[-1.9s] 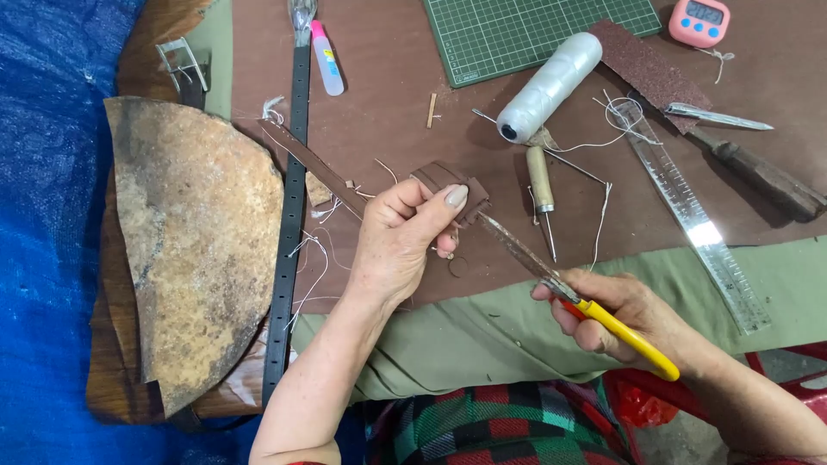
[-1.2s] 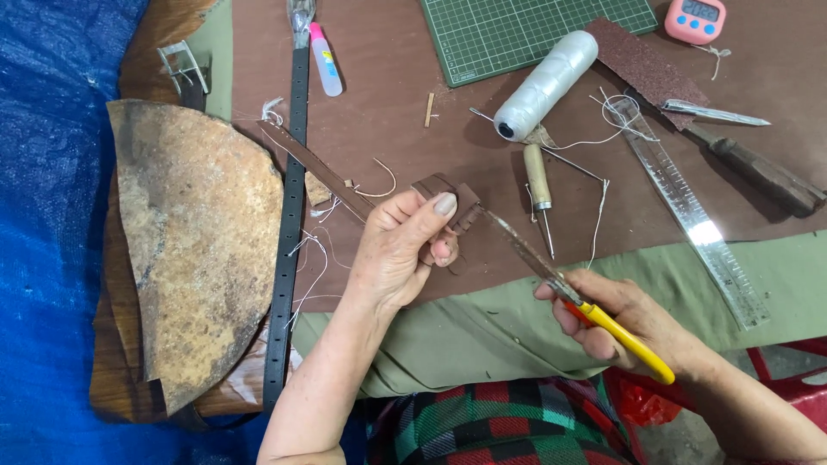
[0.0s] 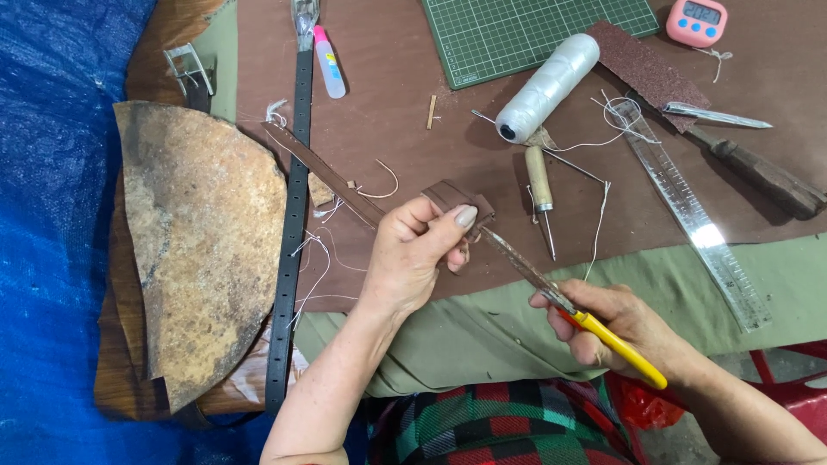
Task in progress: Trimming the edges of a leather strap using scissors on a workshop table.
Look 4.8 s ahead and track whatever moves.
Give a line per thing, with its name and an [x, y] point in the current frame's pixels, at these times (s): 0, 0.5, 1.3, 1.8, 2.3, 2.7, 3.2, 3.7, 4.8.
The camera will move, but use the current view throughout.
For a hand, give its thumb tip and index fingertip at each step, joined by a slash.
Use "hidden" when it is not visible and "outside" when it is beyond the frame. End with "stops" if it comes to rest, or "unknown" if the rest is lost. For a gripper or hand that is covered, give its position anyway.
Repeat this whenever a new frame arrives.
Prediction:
scissors with yellow and red handles: [558, 298] [564, 299] [551, 289] [551, 293] [543, 290] [524, 291] [534, 294] [537, 293] [546, 294]
brown leather strap: [362, 207] [368, 176] [366, 178] [366, 174] [364, 171] [363, 168] [362, 168] [361, 162] [365, 161]
left hand: [469, 211]/[450, 236] [465, 219]/[445, 239] [463, 213]/[451, 225] [458, 219]/[444, 232] [457, 215]/[446, 228] [451, 208]/[442, 221] [451, 224]/[441, 225] [454, 227]/[439, 233] [457, 233]/[445, 240]
right hand: [586, 359]/[534, 308] [562, 337]/[541, 303] [539, 311]/[536, 296] [547, 327]/[544, 304] [533, 306]/[533, 298] [508, 317]/[514, 310] [523, 319]/[524, 310] [526, 330]/[529, 299] [546, 340]/[534, 304]

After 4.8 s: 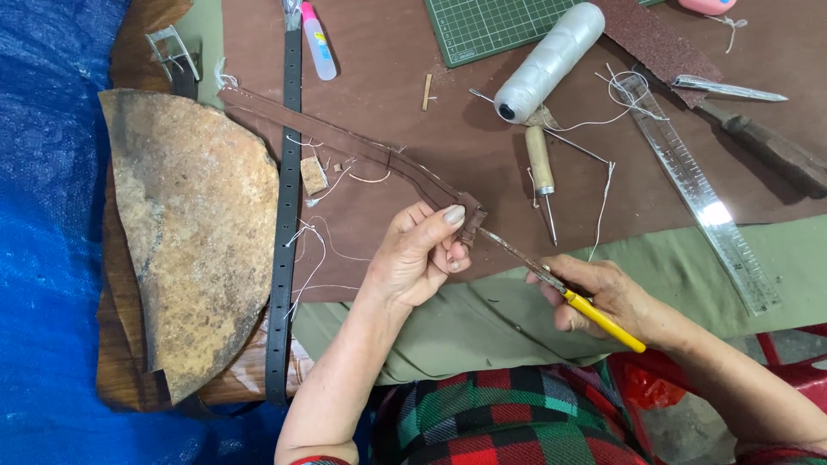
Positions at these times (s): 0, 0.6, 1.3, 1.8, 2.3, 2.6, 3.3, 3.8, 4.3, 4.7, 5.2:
scissors with yellow and red handles: [550, 280] [548, 283] [552, 272] [562, 250] [551, 206] [511, 118] [490, 89] [483, 82] [484, 87] [489, 86] [493, 87]
brown leather strap: [359, 146] [357, 142] [362, 142] [354, 137] [304, 56] [295, 21] outside [283, 2] [286, 12] [284, 2] [291, 11]
left hand: [457, 219]/[445, 226] [460, 220]/[457, 217] [461, 224]/[460, 219] [467, 186]/[462, 189] [414, 52]/[416, 73] outside outside outside outside outside/[385, 10] outside
right hand: [551, 328]/[538, 291] [552, 328]/[538, 306] [544, 320]/[540, 261] [551, 303]/[550, 239] [537, 249]/[519, 217] [485, 165]/[513, 82] [475, 132]/[500, 54] [463, 129]/[489, 51] [464, 135]/[490, 59] [462, 137]/[493, 60] [474, 126]/[495, 68]

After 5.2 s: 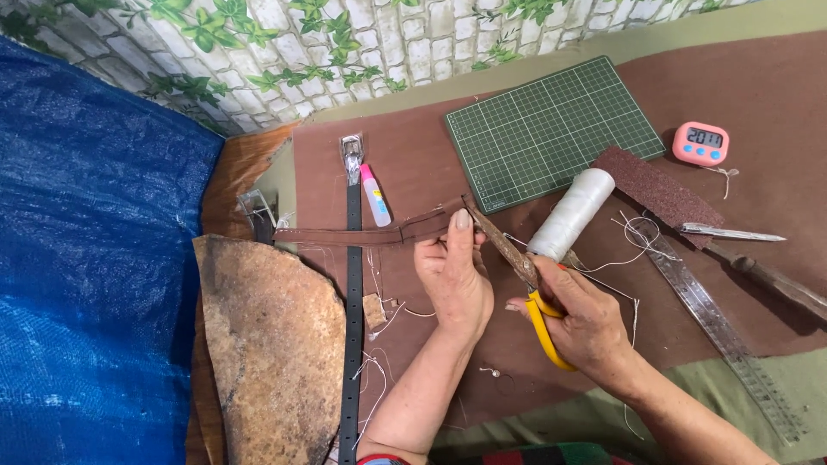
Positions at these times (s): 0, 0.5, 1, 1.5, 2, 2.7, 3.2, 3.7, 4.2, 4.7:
scissors with yellow and red handles: [529, 275] [534, 270] [546, 254] [547, 260] [554, 252] [552, 275] [571, 284] [546, 271] [556, 267] [575, 259]
brown leather strap: [376, 236] [379, 240] [382, 245] [381, 241] [383, 244] [388, 243] [382, 242] [381, 242] [383, 235] [392, 223]
left hand: [461, 216]/[453, 218] [461, 211]/[461, 235] [470, 212]/[472, 233] [475, 220]/[474, 229] [479, 220]/[479, 228] [481, 220]/[476, 246] [461, 224]/[466, 257] [472, 237]/[463, 251] [479, 235]/[470, 262] [488, 243]/[494, 240]
right hand: [515, 302]/[530, 264] [524, 294]/[534, 259] [551, 269]/[545, 239] [533, 291]/[543, 247] [547, 268]/[554, 248] [528, 325]/[546, 254] [565, 336]/[571, 276] [560, 295]/[558, 255] [570, 298]/[567, 249] [603, 275]/[592, 238]

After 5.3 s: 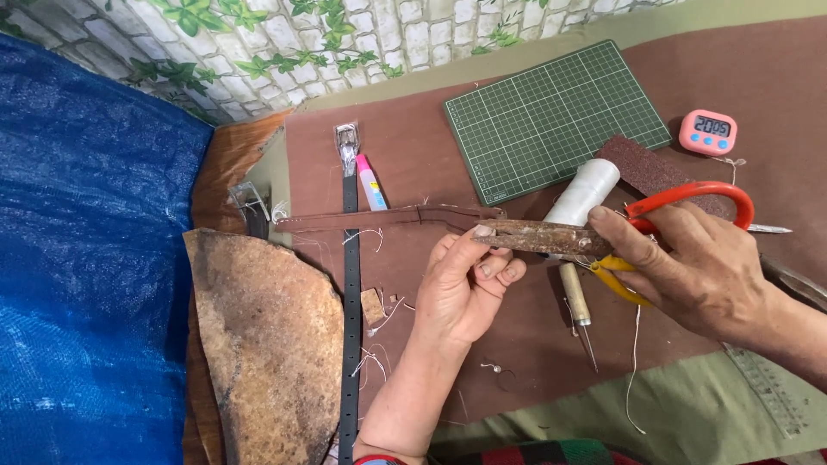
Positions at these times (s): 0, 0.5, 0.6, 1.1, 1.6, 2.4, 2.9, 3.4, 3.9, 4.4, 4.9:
scissors with yellow and red handles: [584, 242] [587, 244] [584, 245] [581, 245] [578, 250] [573, 247] [603, 171] [579, 160] [583, 188] [550, 226] [578, 258]
brown leather strap: [393, 216] [395, 203] [396, 203] [398, 207] [392, 219] [382, 218] [390, 209] [409, 207] [391, 193] [375, 186] [381, 186]
left hand: [491, 232]/[484, 249] [492, 242]/[457, 270] [492, 243]/[462, 269] [488, 247]/[470, 260] [485, 241]/[483, 241] [471, 220]/[482, 229] [475, 222]/[479, 271] [514, 226]/[515, 210] [460, 206]/[459, 243] [433, 215]/[446, 194] [450, 215]/[460, 192]
right hand: [611, 255]/[606, 218] [613, 256]/[603, 215] [615, 255]/[601, 216] [611, 266]/[595, 216] [605, 273]/[585, 222] [569, 270]/[572, 233] [537, 241]/[558, 178] [530, 218]/[540, 175] [559, 255]/[561, 166] [516, 282]/[528, 189] [570, 292]/[579, 236]

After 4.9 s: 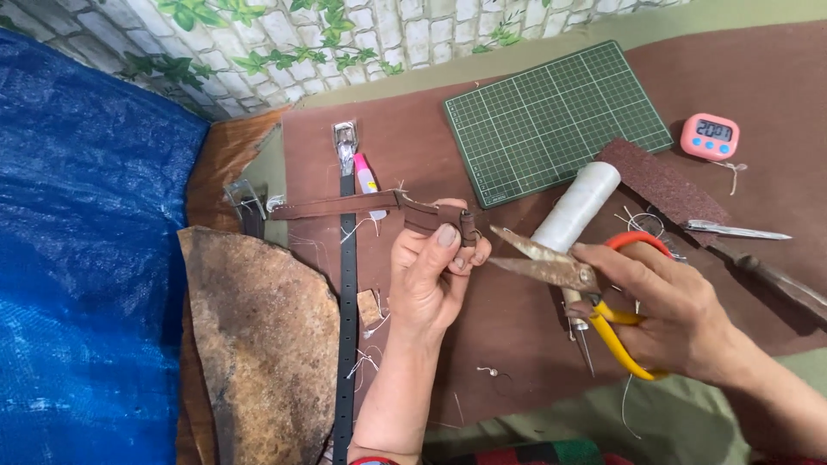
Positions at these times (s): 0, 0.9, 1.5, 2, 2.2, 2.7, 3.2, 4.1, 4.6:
scissors with yellow and red handles: [583, 276] [609, 284] [607, 283] [604, 281] [604, 282] [612, 277] [609, 273] [612, 276] [599, 268]
brown leather strap: [381, 200] [384, 206] [384, 209] [397, 205] [394, 215] [390, 238] [391, 230] stops
left hand: [452, 232]/[462, 208] [465, 238]/[477, 212] [474, 241]/[484, 249] [488, 241]/[469, 281] [484, 243]/[498, 224] [491, 244]/[489, 227] [487, 242]/[490, 219] [490, 248]/[489, 220] [479, 240]/[475, 214]
right hand: [573, 310]/[584, 254] [617, 330]/[618, 258] [618, 328]/[617, 258] [617, 316]/[615, 253] [613, 320]/[612, 255] [631, 315]/[631, 251] [631, 299]/[631, 251] [614, 312]/[629, 254] [607, 294]/[621, 257]

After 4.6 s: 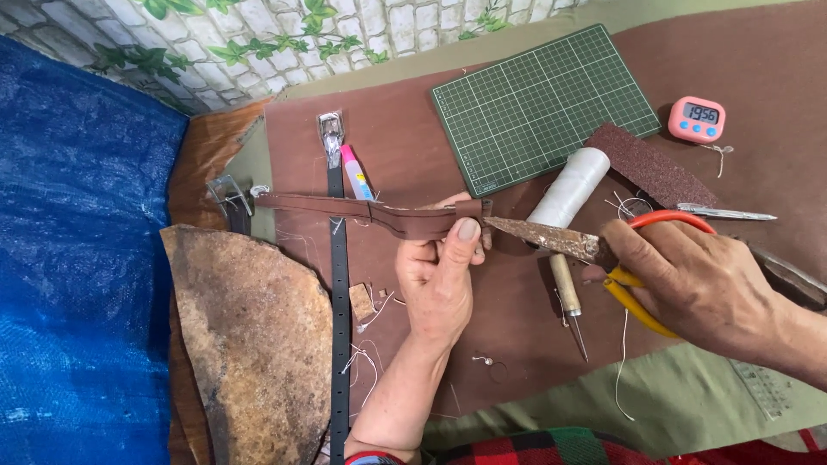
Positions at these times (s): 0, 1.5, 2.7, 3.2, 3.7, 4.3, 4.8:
left hand: [469, 224]/[464, 198] [464, 224]/[464, 201] [475, 223]/[487, 242] [472, 224]/[481, 205] [479, 233]/[468, 208] [485, 230]/[481, 205] [491, 226]/[490, 276]
right hand: [598, 273]/[611, 237] [572, 283]/[601, 253] [579, 283]/[604, 227] [589, 287]/[606, 228] [596, 283]/[616, 234] [592, 290]/[598, 253] [598, 244]/[602, 236]

